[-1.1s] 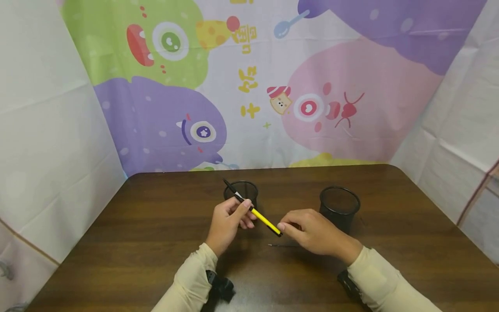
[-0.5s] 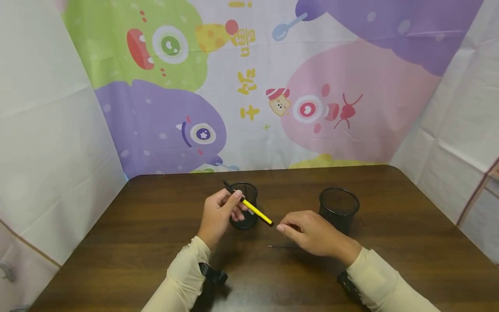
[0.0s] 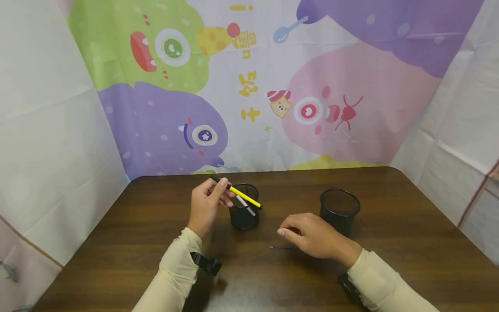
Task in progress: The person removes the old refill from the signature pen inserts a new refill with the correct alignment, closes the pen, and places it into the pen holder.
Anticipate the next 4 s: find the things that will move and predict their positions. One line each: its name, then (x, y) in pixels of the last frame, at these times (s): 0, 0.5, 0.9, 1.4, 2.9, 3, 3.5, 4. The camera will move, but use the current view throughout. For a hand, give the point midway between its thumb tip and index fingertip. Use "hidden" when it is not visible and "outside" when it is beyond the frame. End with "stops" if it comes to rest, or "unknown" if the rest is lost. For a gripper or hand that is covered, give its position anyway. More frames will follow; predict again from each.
yellow and black pen: (236, 192) (226, 187) (225, 189) (228, 193) (239, 201) (238, 203) (236, 205) (238, 207)
left hand: (226, 181) (219, 177) (219, 180) (225, 186) (235, 190) (234, 190) (231, 187) (228, 187)

